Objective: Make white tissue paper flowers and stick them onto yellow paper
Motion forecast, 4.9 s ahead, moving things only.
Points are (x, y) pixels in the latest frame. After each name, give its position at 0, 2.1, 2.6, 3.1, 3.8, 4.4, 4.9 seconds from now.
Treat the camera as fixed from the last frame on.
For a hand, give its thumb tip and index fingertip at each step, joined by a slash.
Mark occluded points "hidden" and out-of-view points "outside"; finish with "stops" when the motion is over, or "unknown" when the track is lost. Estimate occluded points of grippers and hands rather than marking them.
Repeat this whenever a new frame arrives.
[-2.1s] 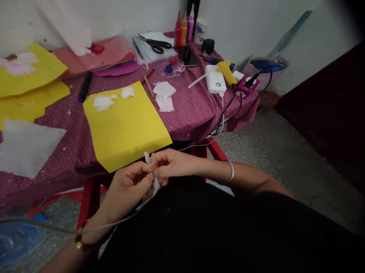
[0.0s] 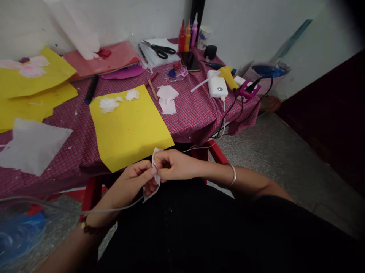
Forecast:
white tissue paper piece: (156, 176) (108, 116) (109, 91) (90, 68) (78, 58) (89, 26) (90, 23)
left hand: (159, 170)/(156, 179) (118, 99)/(120, 94) (114, 76)/(115, 72) (106, 55)/(101, 58) (101, 45)/(99, 50) (84, 8)/(76, 2) outside
right hand: (159, 176)/(164, 171) (115, 109)/(123, 105) (107, 61)/(113, 67) (90, 31)/(103, 52) (93, 38)/(96, 36) outside (94, 37)/outside

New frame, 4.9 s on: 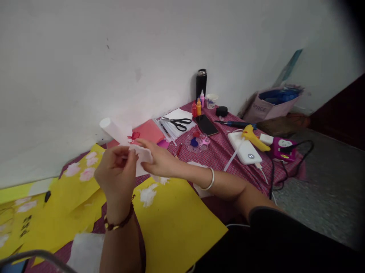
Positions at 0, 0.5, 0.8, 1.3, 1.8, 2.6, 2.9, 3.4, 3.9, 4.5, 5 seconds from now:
white tissue paper piece: (141, 158) (152, 162) (155, 167) (158, 170) (160, 165) (156, 169) stops
left hand: (132, 152)/(129, 149) (136, 158)/(134, 160) (138, 159)/(137, 158) (141, 159)/(139, 159) (144, 162)/(146, 165) (144, 164)/(149, 164) (144, 162)/(146, 158) (144, 165)/(152, 150) (144, 167)/(148, 169) (146, 169)/(149, 171) (143, 166)/(142, 166)
right hand: (142, 163)/(134, 140) (147, 145)/(157, 155) (143, 155)/(149, 156) (145, 162)/(150, 154) (150, 148)/(154, 148) (154, 160)/(158, 157) (155, 156)/(158, 155) (150, 152)/(153, 154) (147, 159)/(144, 151) (149, 162)/(154, 163) (147, 156)/(153, 157)

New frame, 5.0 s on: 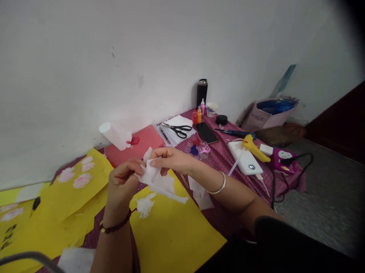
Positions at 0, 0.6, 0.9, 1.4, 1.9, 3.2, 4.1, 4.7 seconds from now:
white tissue paper piece: (157, 178) (159, 175) (156, 175) (159, 176) (152, 166) (152, 161) (159, 169) (160, 170)
left hand: (142, 175)/(142, 176) (156, 170)/(150, 160) (148, 170)/(146, 162) (156, 167)/(153, 161) unknown
right hand: (148, 165)/(154, 166) (152, 166)/(157, 167) (152, 164)/(156, 165) (159, 167)/(159, 168) (155, 152)/(157, 154) (159, 161)/(156, 162) (156, 163)/(158, 164) (156, 163)/(156, 164)

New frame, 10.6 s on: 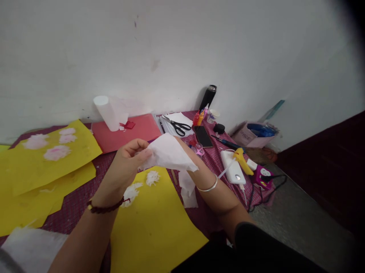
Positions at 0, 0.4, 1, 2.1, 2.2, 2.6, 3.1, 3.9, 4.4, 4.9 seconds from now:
white tissue paper piece: (168, 153) (168, 152) (164, 154) (163, 154) (164, 155) (157, 162) (161, 162) (158, 136) (157, 158) (159, 160)
left hand: (154, 151)/(148, 151) (156, 150)/(150, 153) (154, 153)/(148, 156) (151, 149)/(149, 146) (149, 149)/(149, 148) (153, 150)/(148, 147) (150, 147)/(144, 137) (150, 153)/(150, 153) stops

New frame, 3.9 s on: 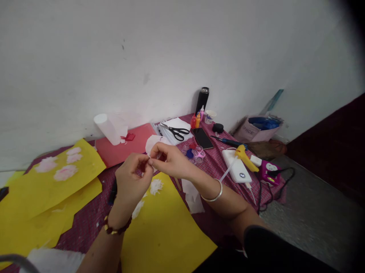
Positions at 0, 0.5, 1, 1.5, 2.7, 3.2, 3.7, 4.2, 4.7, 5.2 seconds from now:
white tissue paper piece: (154, 146) (155, 167) (157, 169) (158, 167) (152, 160) (152, 160) (148, 150) (154, 159) (150, 156) (150, 158)
left hand: (148, 163)/(149, 163) (150, 160)/(149, 166) (150, 162)/(150, 163) (150, 161)/(148, 165) (147, 154)/(151, 161) (150, 157)/(153, 163) (149, 157)/(153, 162) (149, 158)/(151, 164) (140, 154)/(142, 161) (137, 154)/(134, 148)
right hand: (149, 162)/(153, 160) (151, 161)/(150, 161) (150, 160)/(151, 160) (151, 160)/(149, 160) (154, 154)/(156, 156) (153, 152)/(156, 154) (148, 153)/(156, 152) (159, 151)/(154, 146) (160, 157)/(150, 158) (152, 159)/(153, 160)

